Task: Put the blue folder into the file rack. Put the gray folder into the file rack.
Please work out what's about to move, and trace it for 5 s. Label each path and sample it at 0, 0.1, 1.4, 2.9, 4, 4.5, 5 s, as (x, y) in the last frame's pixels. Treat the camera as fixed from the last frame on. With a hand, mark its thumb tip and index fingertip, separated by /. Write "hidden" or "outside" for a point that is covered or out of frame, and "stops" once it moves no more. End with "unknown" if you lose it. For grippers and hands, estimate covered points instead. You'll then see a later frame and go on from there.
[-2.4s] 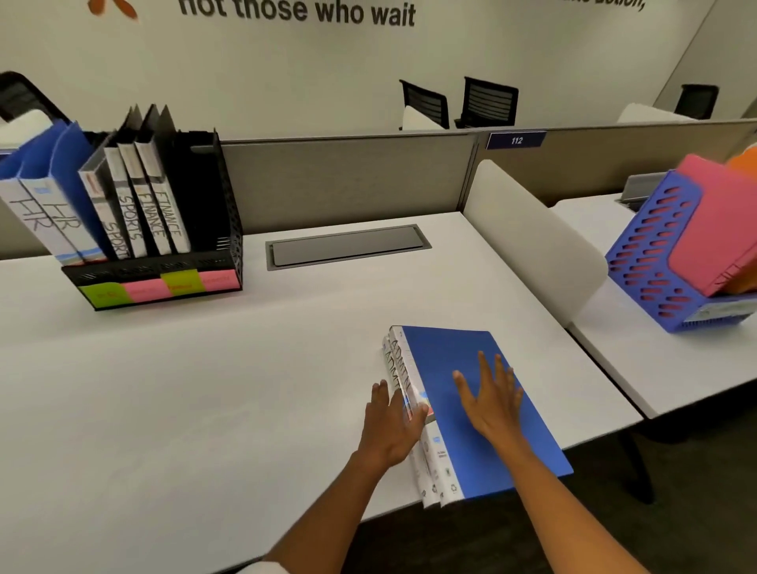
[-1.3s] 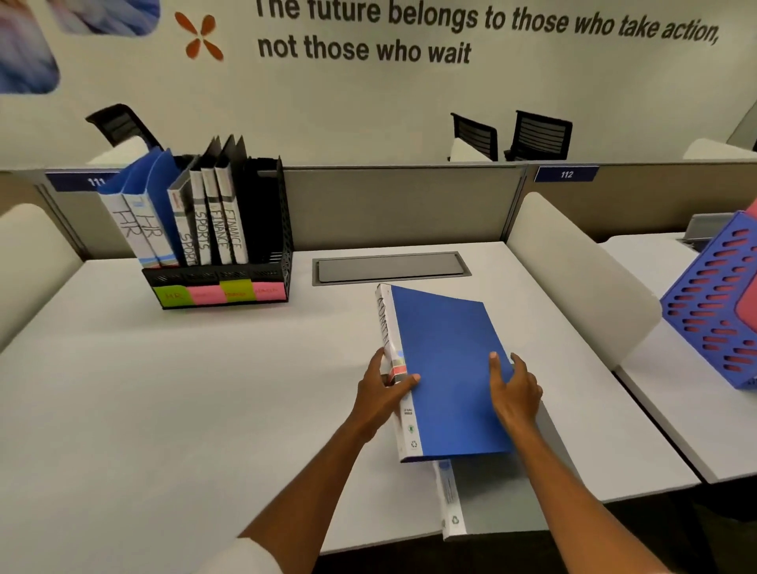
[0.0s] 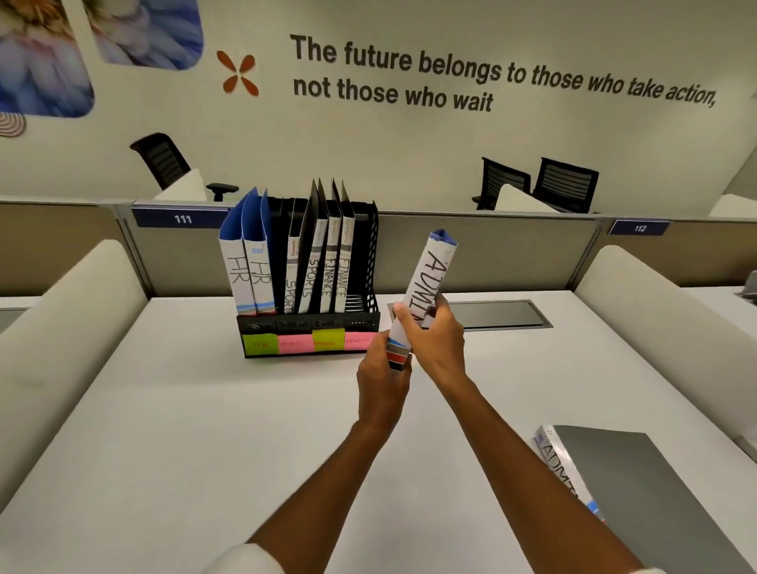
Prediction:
blue ADMIN folder: (423, 296) (426, 288) (378, 221) (361, 228) (354, 259) stops
left hand: (414, 356)/(394, 334) (419, 349)/(396, 323) (319, 353)/(316, 316) (328, 338)/(315, 305) (324, 346)/(313, 310) (357, 375)/(337, 344) (419, 411)/(396, 369)
right hand: (398, 305)/(425, 293) (401, 296)/(427, 289) (365, 261)/(388, 249) (358, 230)/(385, 207) (356, 347)/(375, 314) (382, 369)/(400, 336) (452, 404)/(476, 370)

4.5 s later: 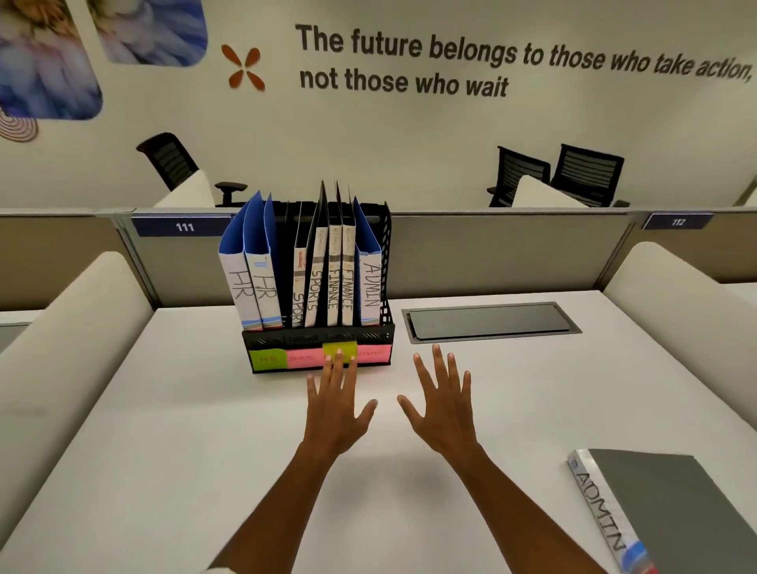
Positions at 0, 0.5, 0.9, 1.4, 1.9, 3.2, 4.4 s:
gray ADMIN folder: (662, 515) (662, 515) (662, 515) (662, 515) outside (597, 374) (435, 246)
left hand: (374, 400)/(351, 364) (443, 445)/(416, 394) (556, 482)/(505, 420) (641, 520)/(594, 508) (668, 556)/outside (632, 411)/(591, 382) (386, 370)/(359, 340)
right hand: (401, 394)/(420, 355) (481, 437)/(507, 396) (580, 466)/(605, 422) (700, 523)/(706, 475) (720, 559)/(721, 523) (623, 373)/(616, 345) (436, 264)/(464, 238)

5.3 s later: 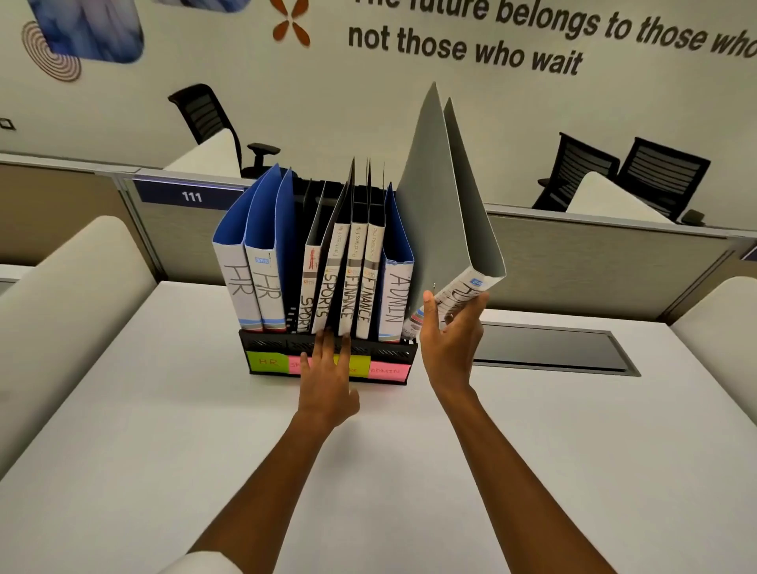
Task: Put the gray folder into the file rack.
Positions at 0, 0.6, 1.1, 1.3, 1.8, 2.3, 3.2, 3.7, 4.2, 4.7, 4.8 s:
gray ADMIN folder: (447, 231) (434, 234) (425, 241) (424, 242) (420, 261) (422, 269) stops
right hand: (426, 294)/(459, 285) (420, 269)/(457, 250) (428, 210)/(459, 161) (428, 203)/(425, 178) (420, 231)/(421, 206) (420, 266)/(420, 237) (416, 279)/(437, 274) (413, 284)/(436, 270) (412, 289)/(431, 286) (411, 240)/(412, 208) (414, 239)/(411, 214)

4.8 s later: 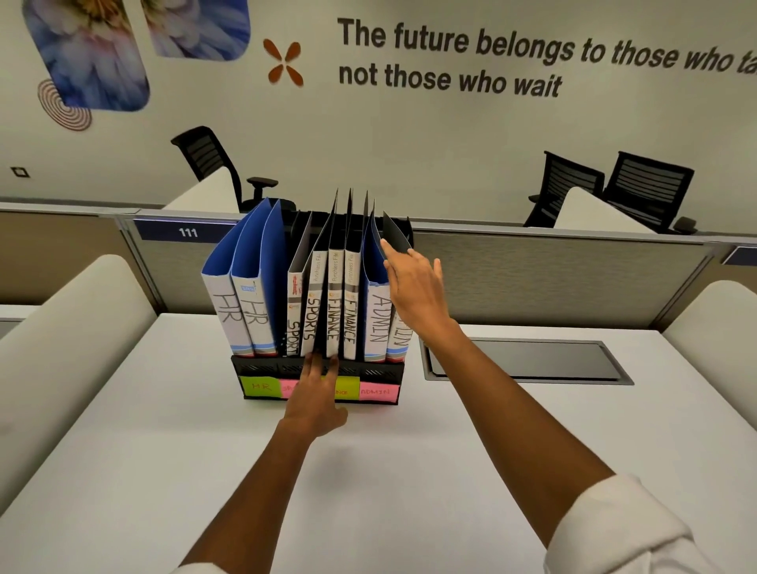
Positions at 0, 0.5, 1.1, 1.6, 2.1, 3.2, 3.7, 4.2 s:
gray ADMIN folder: (400, 290) (403, 291) (405, 286) (400, 283) (407, 262) (439, 235) (434, 256) (393, 247)
right hand: (390, 261)/(387, 238) (390, 262)/(386, 245) (388, 308)/(428, 277) (390, 310)/(399, 307) (402, 270)/(415, 267) (444, 227)/(456, 228) (431, 248)/(451, 246) (383, 248)/(400, 242)

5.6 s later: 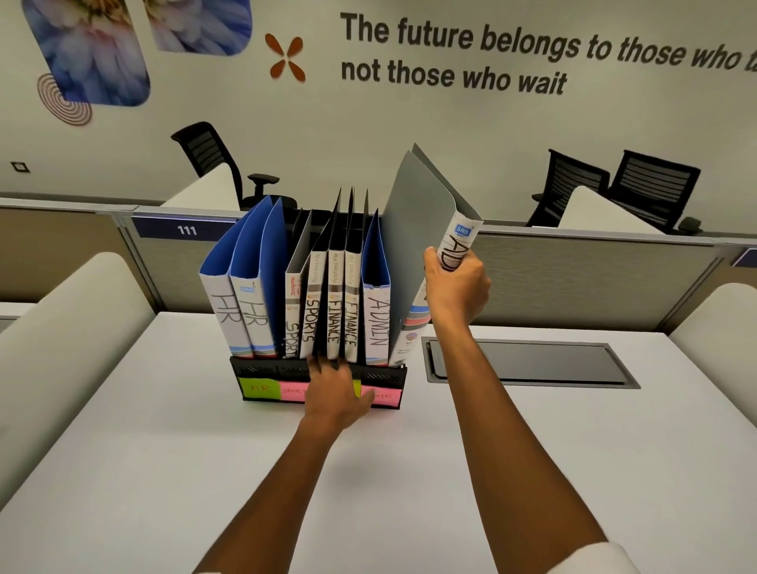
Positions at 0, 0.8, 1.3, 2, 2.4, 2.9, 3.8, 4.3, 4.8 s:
gray ADMIN folder: (423, 251) (408, 254) (413, 251) (430, 249) (436, 247) (437, 249) (428, 249) stops
left hand: (375, 388)/(341, 346) (376, 385)/(345, 351) (396, 370)/(364, 361) (371, 316)/(376, 310) (405, 324)/(368, 289) (405, 323)/(383, 300) (387, 391)/(367, 374) (393, 369)/(368, 372) (389, 367)/(360, 350)
right hand: (431, 246)/(446, 254) (400, 251)/(418, 254) (403, 274)/(417, 273) (417, 275)/(430, 270) (427, 278)/(439, 276) (425, 274)/(438, 272) (411, 282)/(434, 273) (421, 277)/(435, 277) (418, 275)/(431, 280)

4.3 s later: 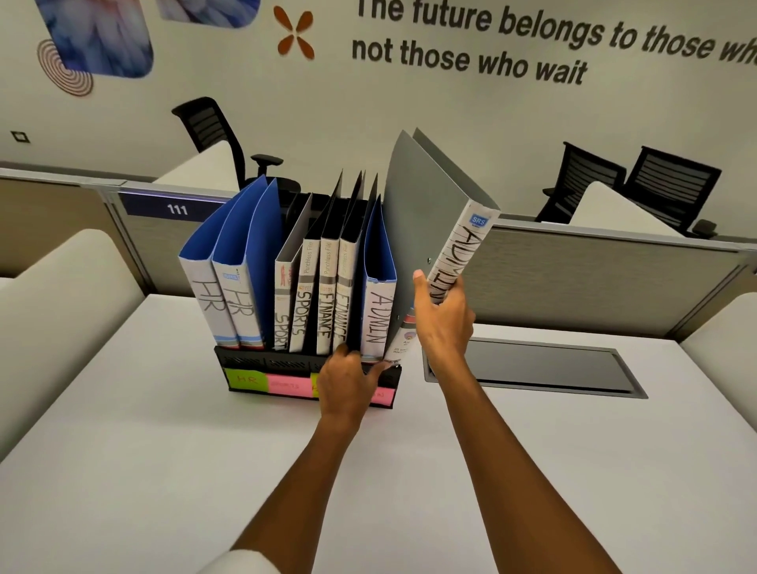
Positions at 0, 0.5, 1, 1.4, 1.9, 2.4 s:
gray ADMIN folder: (432, 239) (428, 241) (422, 253) (415, 251) (406, 265) (399, 286)
left hand: (387, 369)/(360, 370) (383, 366)/(353, 346) (383, 365)/(359, 339) (379, 368)/(360, 344) (346, 395)/(351, 367) (342, 403)/(351, 370)
right hand: (422, 272)/(437, 273) (419, 270)/(433, 276) (406, 288)/(423, 296) (394, 286)/(413, 290) (414, 229)/(406, 210) (398, 277)/(395, 256)

